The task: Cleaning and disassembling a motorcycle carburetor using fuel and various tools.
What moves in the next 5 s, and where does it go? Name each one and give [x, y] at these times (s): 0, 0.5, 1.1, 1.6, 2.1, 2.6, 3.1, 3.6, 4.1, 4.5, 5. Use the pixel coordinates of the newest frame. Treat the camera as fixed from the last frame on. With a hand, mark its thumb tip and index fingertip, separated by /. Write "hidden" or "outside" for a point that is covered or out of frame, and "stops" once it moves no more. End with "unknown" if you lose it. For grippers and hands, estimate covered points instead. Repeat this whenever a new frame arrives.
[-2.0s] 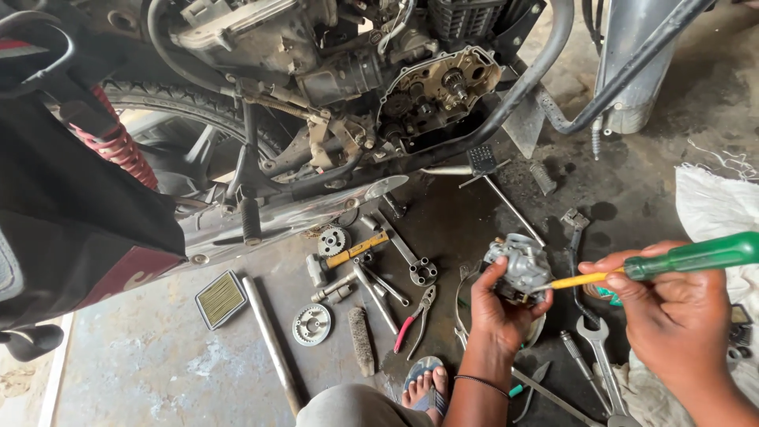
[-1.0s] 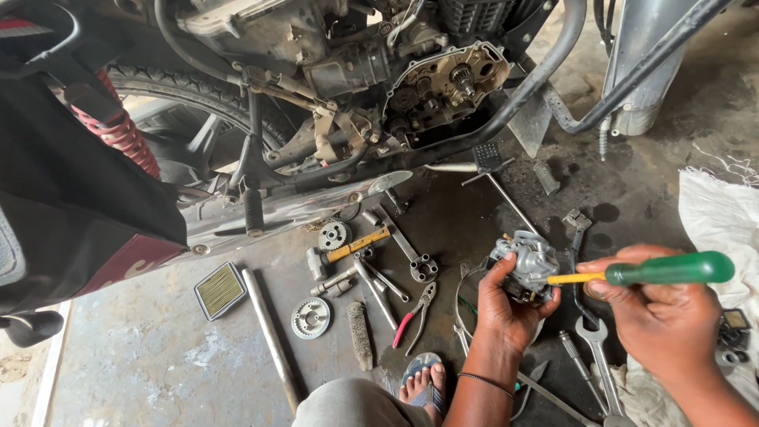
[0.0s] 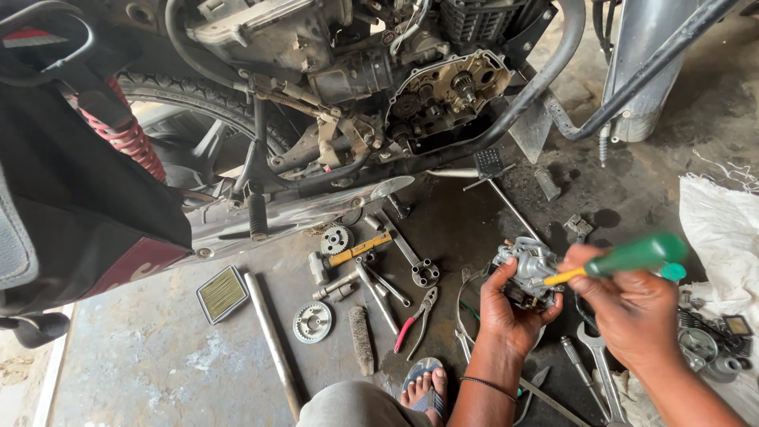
grey metal carburetor body: [528, 270] [528, 270] [527, 270] [528, 271] [522, 268] [516, 268] [463, 255] [518, 264] [523, 267] stops
green-handled screwdriver with yellow shaft: [596, 268] [588, 257] [589, 255] [604, 262] [626, 272] [543, 301] [594, 236] [652, 264] [670, 259] [661, 260] [626, 274]
small grey carburetor float bowl cover: [534, 272] [534, 271] [531, 270] [534, 271] [532, 268] [526, 270] [468, 253] [523, 267] [526, 271] stops
left hand: [511, 260]/[528, 259] [511, 260]/[529, 260] [510, 261]/[528, 261] [510, 260]/[526, 259] [507, 258]/[522, 259] [508, 264]/[497, 271] [446, 252]/[460, 246] [495, 258]/[516, 251] [497, 261]/[521, 253] [504, 264]/[527, 257] [503, 264]/[521, 258]
right hand: [576, 279]/[578, 254] [571, 280]/[569, 251] [577, 274]/[575, 247] [574, 280]/[579, 254] [583, 284]/[581, 274] [552, 302]/[540, 283] [577, 257]/[572, 259] [612, 274]/[626, 258] [621, 261]/[638, 256] [616, 263]/[634, 254] [595, 273]/[607, 262]

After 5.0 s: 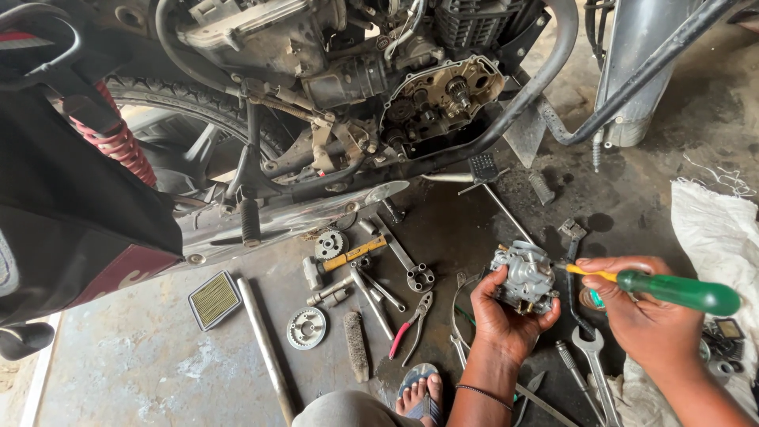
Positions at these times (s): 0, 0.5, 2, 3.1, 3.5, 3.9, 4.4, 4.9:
grey metal carburetor body: [524, 276] [523, 277] [531, 282] [526, 280] [526, 281] [525, 282] [487, 284] [461, 281]
green-handled screwdriver with yellow shaft: [626, 280] [612, 288] [621, 222] [624, 245] [627, 236] [584, 254] [558, 268] [511, 279]
small grey carburetor float bowl cover: [529, 280] [528, 279] [537, 283] [532, 282] [532, 284] [530, 283] [496, 284] [494, 309]
left hand: [501, 269]/[519, 262] [501, 270]/[518, 264] [508, 273]/[527, 268] [504, 271]/[524, 265] [503, 272]/[523, 266] [503, 272]/[525, 266] [472, 277]/[486, 276] [475, 286]/[449, 281]
right hand: [594, 279]/[606, 268] [582, 285]/[591, 274] [590, 252]/[587, 230] [584, 263]/[586, 242] [589, 259]/[588, 242] [566, 276]/[566, 267] [534, 284]/[534, 280] [495, 293]/[499, 295]

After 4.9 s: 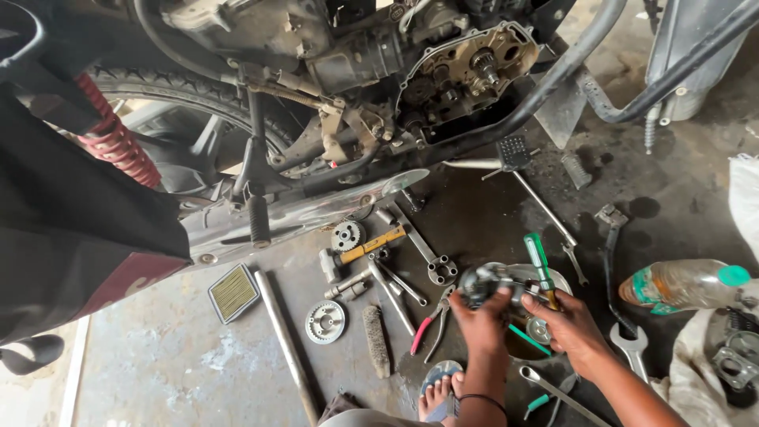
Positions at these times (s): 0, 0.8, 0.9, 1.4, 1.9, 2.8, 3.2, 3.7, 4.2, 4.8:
grey metal carburetor body: [487, 285] [473, 294] [474, 293] [475, 285] [507, 280] [495, 280] [514, 282] [521, 287] [521, 286] [536, 294]
green-handled screwdriver with yellow shaft: [546, 282] [533, 326] [529, 327] [599, 267] [629, 249] [621, 263] [571, 280] [579, 281] [580, 281] outside
small grey carburetor float bowl cover: [525, 315] [520, 338] [518, 338] [507, 343] hidden hidden hidden hidden hidden hidden
left hand: [503, 292]/[473, 283] [447, 291]/[472, 286] [446, 288]/[471, 285] [475, 290]/[459, 274] [518, 287]/[491, 257] [481, 273]/[487, 265] [489, 273]/[515, 273] [493, 278]/[521, 280] [497, 276]/[527, 281] [550, 281]/[529, 263]
right hand: [527, 299]/[531, 300] [516, 339]/[535, 347] [511, 341]/[534, 341] [583, 281]/[573, 273] [595, 262]/[592, 254] [595, 277]/[593, 281] [543, 296]/[543, 281] [549, 298]/[550, 288] [554, 299]/[554, 290] outside/[753, 247]

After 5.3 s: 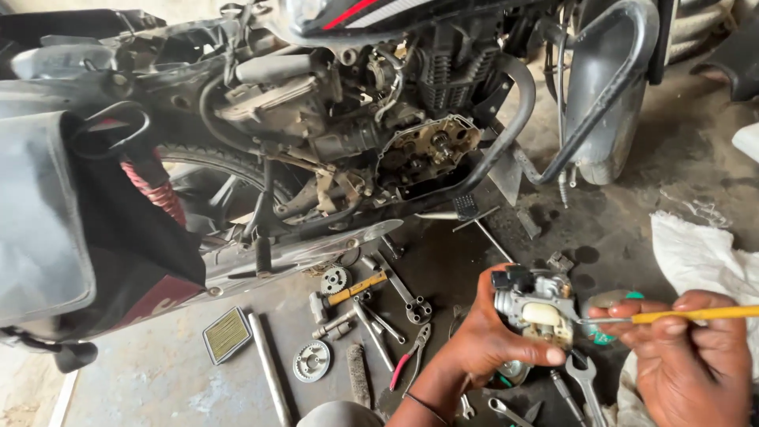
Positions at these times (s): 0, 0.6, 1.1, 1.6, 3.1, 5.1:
grey metal carburetor body: [536, 306] [529, 295] [528, 295] [497, 278] [509, 286] [479, 268]
green-handled screwdriver with yellow shaft: [706, 314] [669, 295] [653, 274] [590, 259] [649, 276] hidden
left hand: [556, 357]/[520, 268] [554, 346]/[514, 262] [551, 348]/[504, 257] [522, 293]/[486, 270] [546, 323]/[485, 255] [497, 288]/[464, 257]
right hand: [659, 316]/[669, 316] [638, 302]/[645, 305] [598, 305]/[609, 290] [548, 308]/[566, 308] [626, 276]/[612, 286] unknown

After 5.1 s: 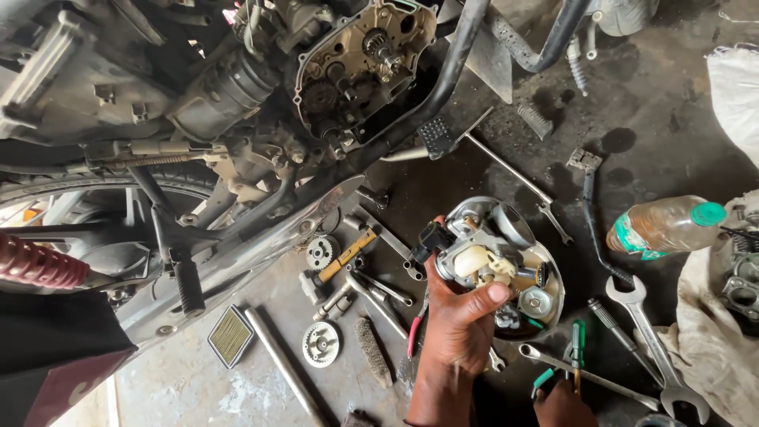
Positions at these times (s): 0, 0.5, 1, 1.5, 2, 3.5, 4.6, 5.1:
grey metal carburetor body: [474, 247] [474, 247] [464, 246] [479, 256] [504, 268] [499, 263] [559, 330] [551, 321]
long-nose pliers with one green grip: [555, 369] [555, 369] outside [675, 367] [606, 368] [621, 345] [715, 355] [687, 328]
left hand: [504, 288]/[453, 225] [503, 286]/[455, 224] [500, 284]/[450, 229] [552, 321]/[461, 237] [580, 341]/[484, 241] [573, 329]/[482, 246] [591, 421]/[548, 277] [572, 409]/[530, 267]

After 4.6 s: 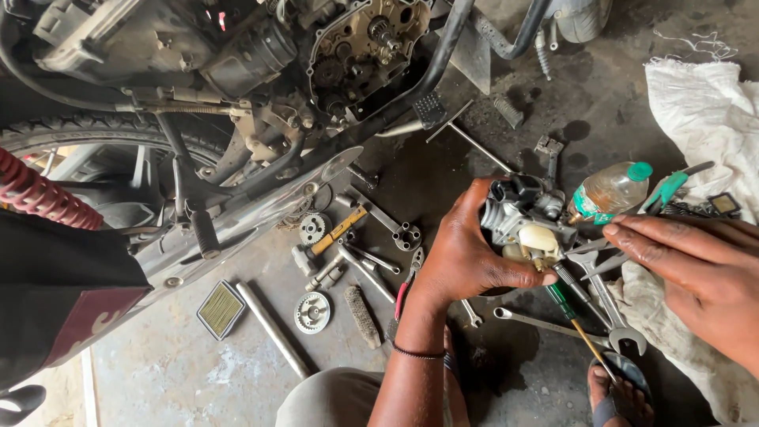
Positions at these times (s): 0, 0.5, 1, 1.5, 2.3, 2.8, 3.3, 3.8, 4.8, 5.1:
grey metal carburetor body: [525, 221] [520, 222] [481, 193] [489, 197] [517, 236] [513, 257] [509, 237] [474, 213] stops
long-nose pliers with one green grip: [629, 235] [612, 222] [657, 223] [583, 251] [579, 231] [561, 246] [623, 248] [566, 285] [539, 304] [536, 302]
left hand: [548, 279]/[518, 185] [535, 283]/[504, 185] [492, 220]/[463, 172] [449, 184]/[464, 184] [496, 238]/[482, 217] [513, 267]/[502, 227] [500, 247]/[481, 214] [472, 235]/[446, 200] [483, 248]/[451, 205] [482, 244]/[449, 203]
right hand: [670, 260]/[614, 226] [640, 264]/[578, 223] [651, 234]/[638, 212] [553, 243]/[554, 240] [557, 226]/[538, 206] [536, 242]/[516, 225] [608, 221]/[575, 222] [567, 341]/[545, 295] [551, 360]/[538, 330] [554, 356]/[536, 313]

